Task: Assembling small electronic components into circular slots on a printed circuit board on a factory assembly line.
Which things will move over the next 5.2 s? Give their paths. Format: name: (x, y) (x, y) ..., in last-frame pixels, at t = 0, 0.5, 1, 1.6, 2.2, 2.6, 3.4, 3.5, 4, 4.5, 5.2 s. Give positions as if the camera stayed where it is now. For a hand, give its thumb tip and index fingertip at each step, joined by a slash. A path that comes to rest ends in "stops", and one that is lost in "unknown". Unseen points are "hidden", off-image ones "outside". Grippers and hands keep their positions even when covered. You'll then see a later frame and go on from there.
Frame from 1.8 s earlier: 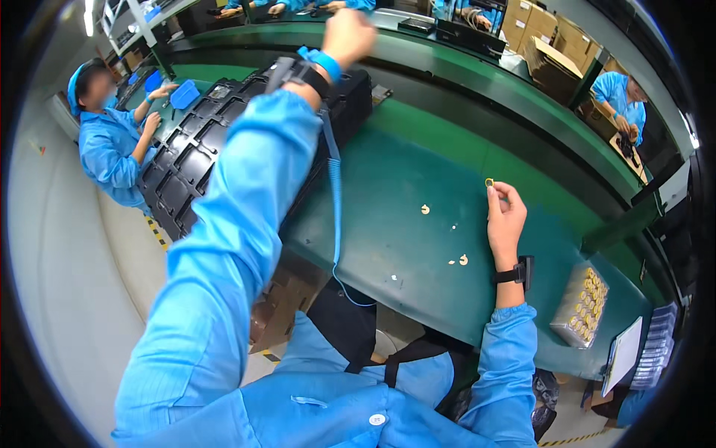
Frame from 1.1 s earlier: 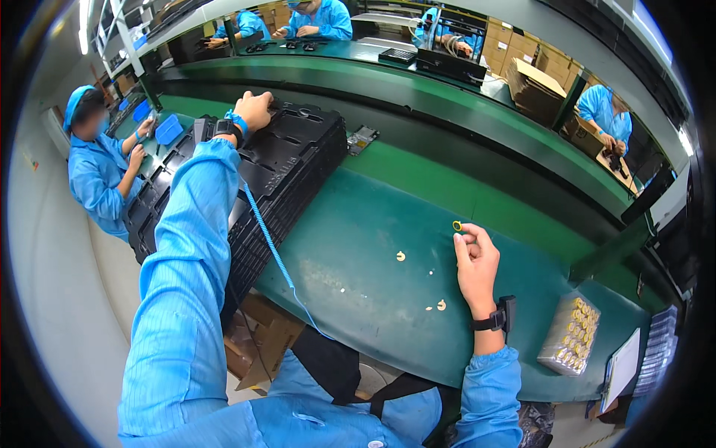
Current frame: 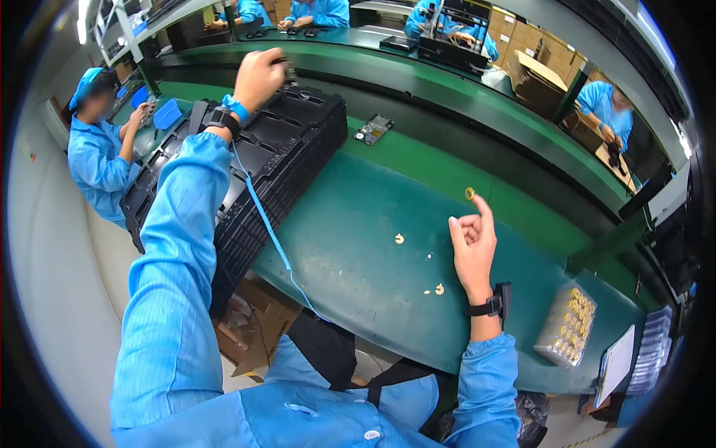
yellow-rimmed coin cell battery: (470, 194) (519, 171) (510, 182) (501, 196) (494, 183) (491, 206) (465, 205) stops
black printed circuit board: (288, 74) (458, 203) (458, 182) (436, 219) (463, 236) (471, 208) (470, 211) stops
left hand: (281, 63)/(280, 58) (468, 189)/(498, 168) (455, 173)/(460, 169) (448, 187)/(454, 181) (452, 211)/(453, 215) (453, 206)/(457, 211) (459, 201)/(468, 201) (461, 203)/(468, 201) (464, 206)/(471, 201) stops
right hand: (453, 221)/(470, 199) (472, 208)/(519, 180) (469, 211)/(510, 189) (492, 205)/(502, 191) (477, 227)/(500, 189) (496, 208)/(492, 208) (475, 213)/(471, 215) (475, 212)/(472, 214) stops

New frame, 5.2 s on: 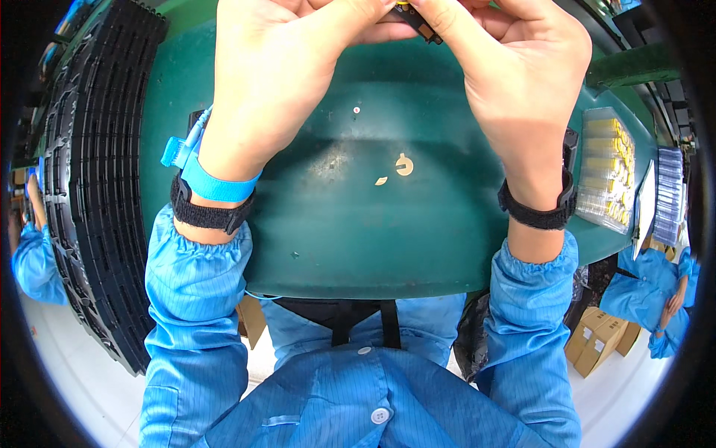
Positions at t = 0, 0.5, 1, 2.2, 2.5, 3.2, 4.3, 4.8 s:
yellow-rimmed coin cell battery: (402, 2) outside outside outside outside stops
black printed circuit board: (420, 19) (397, 6) (390, 1) outside stops
yellow-rimmed coin cell battery: hidden hidden hidden hidden hidden hidden (601, 96) (398, 3)
left hand: outside outside outside (347, 3)/outside (345, 8)/(342, 13) outside (380, 1)/outside (385, 6)/(392, 12)
right hand: outside outside outside outside outside (618, 167)/(621, 162) (613, 96)/(601, 97) outside

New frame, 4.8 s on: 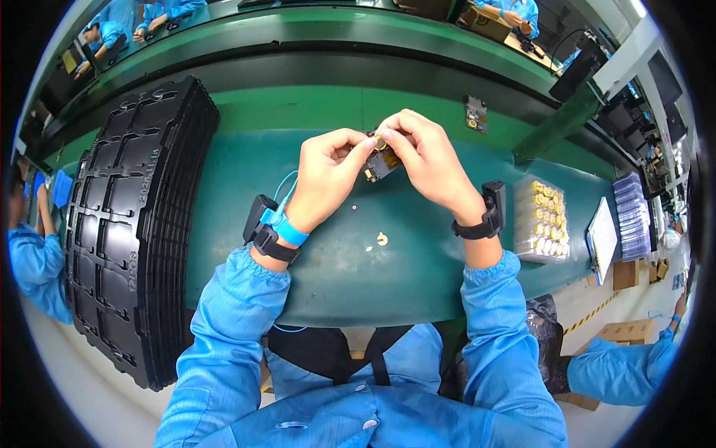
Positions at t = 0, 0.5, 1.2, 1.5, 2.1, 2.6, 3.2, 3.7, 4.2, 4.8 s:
black printed circuit board: (383, 157) (383, 147) (381, 165) (379, 163) (382, 148) (383, 155) (384, 144) (386, 165) (384, 159) (398, 136)
yellow-rimmed coin cell battery: (378, 142) (372, 143) (380, 145) (379, 144) (377, 147) (381, 143) (366, 133) (382, 140) stops
left hand: (372, 144)/(375, 146) (367, 142)/(371, 144) (379, 149)/(384, 149) (372, 145)/(381, 145) (371, 146)/(372, 145) (372, 148)/(374, 143) (357, 131)/(362, 134) (371, 135)/(379, 145) (371, 144)/(375, 143) (364, 139)/(373, 127)
right hand: (387, 131)/(388, 137) (384, 150)/(388, 147) (385, 155)/(389, 151) (385, 156)/(389, 151) (387, 156)/(391, 150) (389, 154)/(394, 150) (403, 167)/(411, 167) (394, 146)/(396, 136) (388, 145)/(389, 140) (393, 144)/(390, 146)

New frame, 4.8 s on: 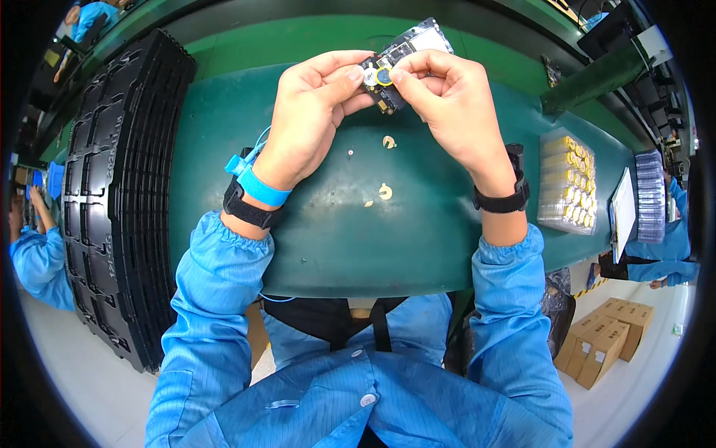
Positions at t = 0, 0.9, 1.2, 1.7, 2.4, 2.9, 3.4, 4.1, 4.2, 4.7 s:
black printed circuit board: (405, 64) (402, 68) (404, 70) (403, 68) (411, 15) (484, 38) stops
yellow-rimmed coin cell battery: (384, 75) (378, 81) (377, 83) (376, 86) (396, 33) (483, 51) stops
stack of clear battery trays: (568, 181) (568, 181) (568, 181) (568, 181) (568, 181) (563, 179) (547, 170) (507, 146) (508, 147) (502, 143)
left hand: (360, 69)/(373, 55) (371, 71)/(382, 54) (374, 73)/(380, 53) (369, 71)/(374, 51) (351, 66)/(341, 49) (342, 59)/(346, 52) (347, 64)/(354, 59) (351, 68)/(358, 63) (351, 67)/(359, 62) (446, 145)/(451, 134)
right hand: (399, 75)/(395, 78) (390, 76)/(390, 81) (390, 77)/(390, 79) (388, 77)/(392, 79) (409, 23)/(419, 26) (589, 153)/(596, 159) (565, 161)/(561, 165) (539, 125)/(541, 127) (546, 122)/(545, 126) (539, 158)/(534, 154)

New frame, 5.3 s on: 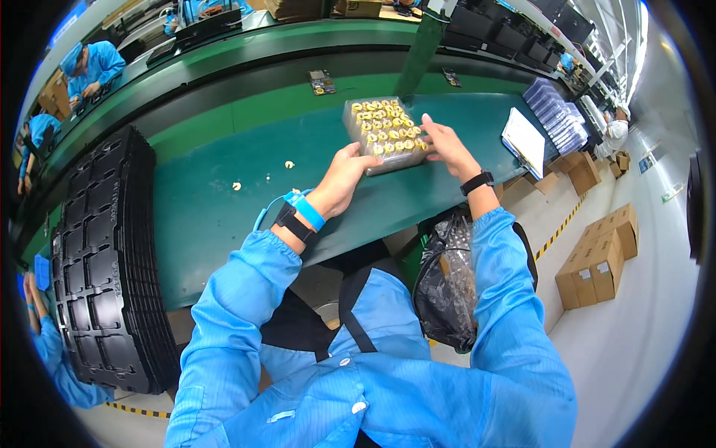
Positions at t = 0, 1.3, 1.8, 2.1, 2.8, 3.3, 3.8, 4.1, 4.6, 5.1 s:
yellow-rimmed coin cell battery: hidden (281, 134) (250, 132) (255, 139) (253, 141) (258, 141) (255, 145) (259, 140) (256, 139) (249, 139)
left hand: (383, 161)/(379, 143) (275, 138)/(275, 142) (246, 135)/(251, 134) (248, 138)/(254, 140) (249, 140)/(254, 143) (255, 143)/(257, 138) (251, 143)/(252, 139) (253, 141)/(259, 142) (248, 137)/(255, 140) (243, 137)/(249, 141)
right hand: (423, 120)/(421, 131) (289, 137)/(288, 139) (258, 138)/(257, 137) (261, 138)/(262, 140) (260, 143)/(259, 145) (261, 148)/(263, 147) (261, 152)/(263, 151) (263, 145)/(265, 146) (269, 140)/(271, 141) (278, 149)/(295, 150)

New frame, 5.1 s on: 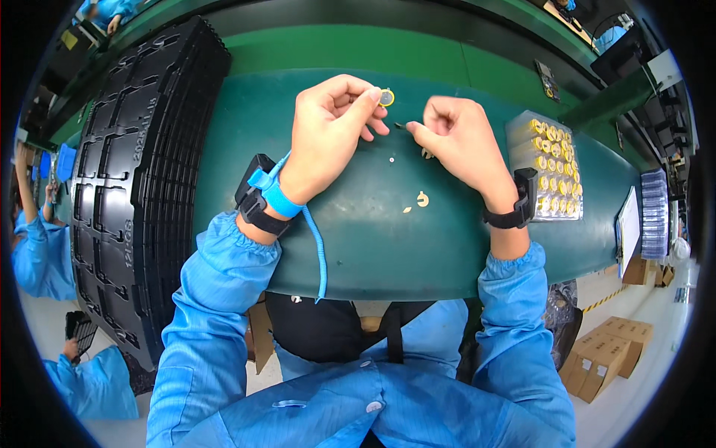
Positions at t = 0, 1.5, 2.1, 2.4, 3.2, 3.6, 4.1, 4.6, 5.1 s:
yellow-rimmed coin cell battery: (386, 97) (441, 89) (400, 86) (400, 87) (390, 89) (385, 91) (374, 91) (372, 84) (368, 91)
black plastic compartment tray: (117, 168) (117, 168) (117, 168) (106, 171) (92, 134) (76, 143) hidden hidden hidden
left hand: (379, 91)/(382, 98) (346, 76)/(348, 62) (131, 281)/(113, 266) (116, 275)/(106, 261) (70, 271)/(58, 267) (70, 306)/(51, 278) unknown
right hand: (417, 124)/(440, 138) (442, 88)/(438, 91) (399, 91)/(404, 92) (401, 91)/(406, 92) (390, 99)/(398, 93) (384, 101)/(391, 93) (377, 106)/(386, 92) (373, 105)/(379, 88) (370, 107)/(377, 93)

